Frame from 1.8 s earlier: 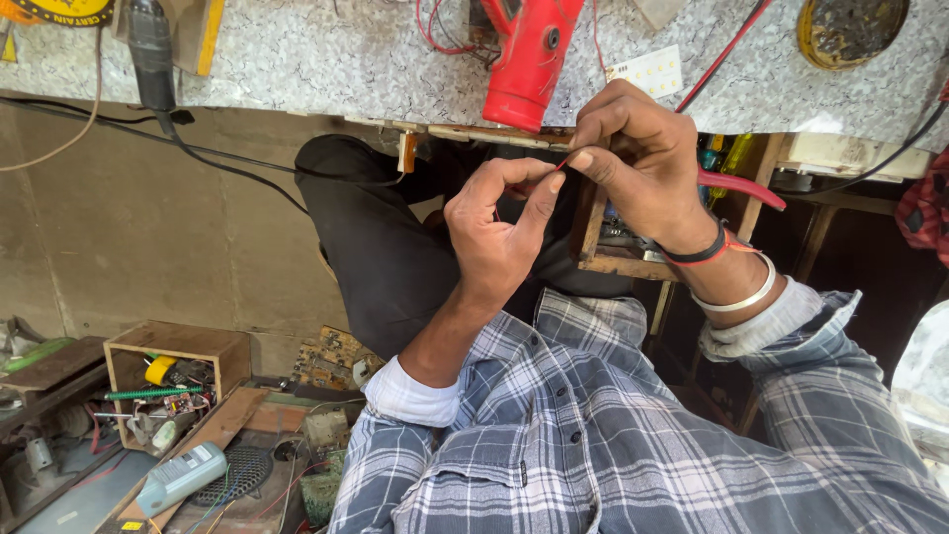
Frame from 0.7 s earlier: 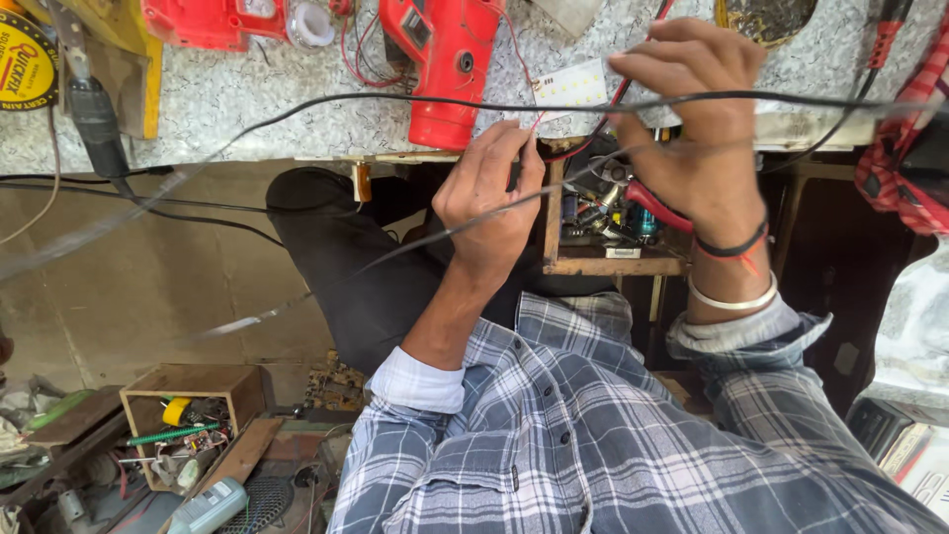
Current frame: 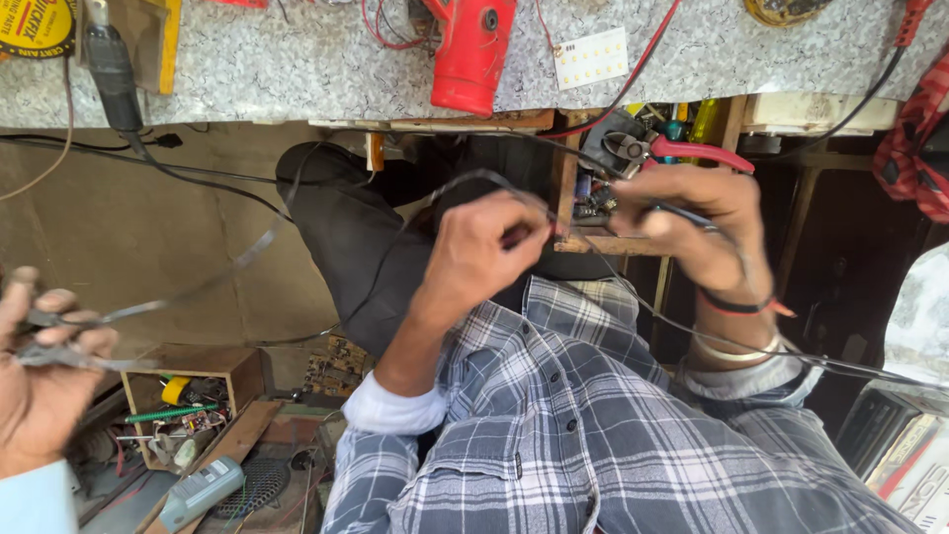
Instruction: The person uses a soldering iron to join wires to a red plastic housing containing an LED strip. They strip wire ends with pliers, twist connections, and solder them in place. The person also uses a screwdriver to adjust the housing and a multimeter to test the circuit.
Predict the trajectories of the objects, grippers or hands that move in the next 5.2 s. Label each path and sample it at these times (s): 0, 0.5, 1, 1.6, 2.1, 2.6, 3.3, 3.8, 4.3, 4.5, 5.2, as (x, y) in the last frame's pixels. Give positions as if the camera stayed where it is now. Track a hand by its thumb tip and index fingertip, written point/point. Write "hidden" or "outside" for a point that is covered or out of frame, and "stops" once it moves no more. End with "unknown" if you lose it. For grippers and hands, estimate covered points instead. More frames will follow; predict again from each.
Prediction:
short thin red wire: (555, 224) (490, 285) (522, 173) (577, 186) (590, 150) (609, 139) (617, 129) (619, 122) (622, 121) (624, 120) (565, 77)
round yellow flux tin: (786, 6) hidden hidden hidden hidden (787, 41) (687, 93) (677, 97) (685, 95) (689, 90) (771, 0)
black power cord with plug: (601, 166) (541, 282) (437, 280) stops
left hand: (542, 234)/(537, 225) (446, 256)/(441, 242) (513, 196)/(501, 189) (567, 207)/(561, 202) (579, 172)/(569, 168) (594, 161)/(580, 157) (611, 159)/(598, 152) (615, 147)/(602, 143) (614, 146)/(598, 142) (616, 144)/(600, 143) (556, 103)/(545, 89)
right hand: (645, 237)/(623, 203) (576, 307)/(564, 277) (637, 345)/(630, 306) (810, 362)/(777, 307) (838, 130)/(871, 91) (748, 71)/outside (643, 146)/(745, 53) (638, 153)/(733, 59) (647, 149)/(742, 58) (655, 142)/(750, 50) (862, 58)/(898, 33)

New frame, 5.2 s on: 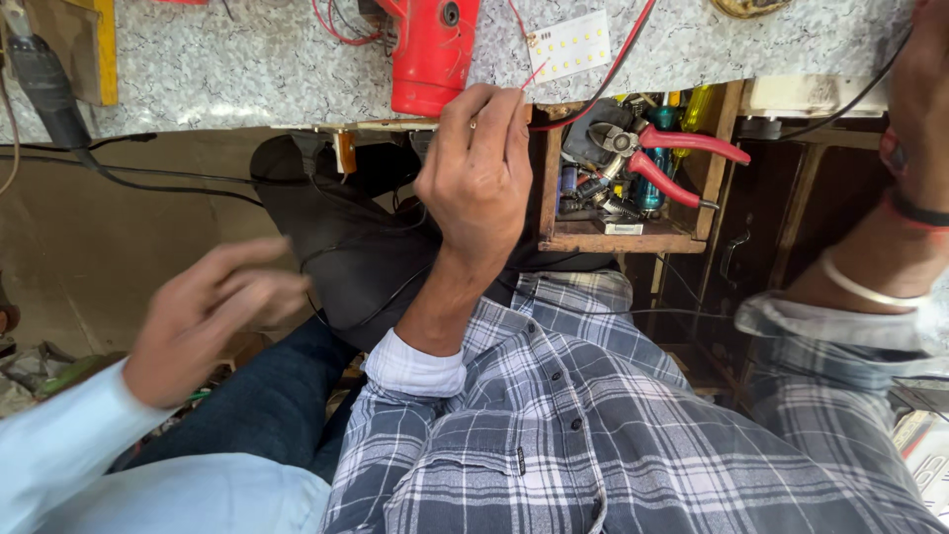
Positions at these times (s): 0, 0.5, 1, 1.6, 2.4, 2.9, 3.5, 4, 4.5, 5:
short thin red wire: (532, 77) (516, 63) (516, 57) (517, 55) (522, 52) (521, 52) (521, 54) (523, 51) (522, 53) (510, 59)
red and black soldering iron: hidden outside outside (903, 63) (707, 94) (695, 95) (666, 106) (712, 95) (757, 91) outside
left hand: (525, 105)/(512, 92) (496, 77)/(499, 79) (491, 74)/(497, 75) (491, 63)/(499, 72) (491, 67)/(498, 59) (489, 68)/(493, 62) (479, 68)/(487, 70) (481, 71)/(490, 81) (482, 73)/(491, 81) (502, 83)/(492, 62)
right hand: (858, 40)/(899, 11) (901, 49)/(892, 23) outside outside/(929, 64) (707, 129)/(730, 90) (697, 132)/(718, 93) (681, 141)/(673, 96) (710, 133)/(725, 94) (774, 140)/(803, 104) outside

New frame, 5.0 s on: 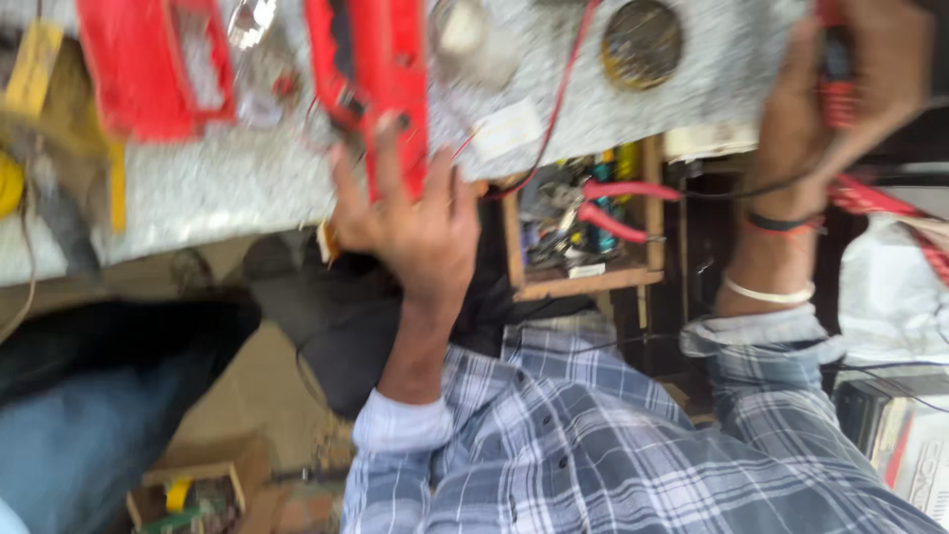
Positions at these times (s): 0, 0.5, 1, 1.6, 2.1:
short thin red wire: (461, 147) (446, 167) (446, 167) (459, 173) (473, 170)
red and black soldering iron: (835, 37) outside (751, 13) stops
red and black twin cable: (564, 92) (564, 92) (564, 92) (557, 111) (555, 107)
left hand: (456, 168)/(445, 154) (418, 238)/(382, 227) (430, 235)/(376, 221) (455, 237)/(432, 229) (470, 236)/(474, 220)
right hand: (811, 23)/outside (788, 3)/outside (647, 125)/(633, 126) (482, 274)/(478, 245) (495, 231)/(481, 187)

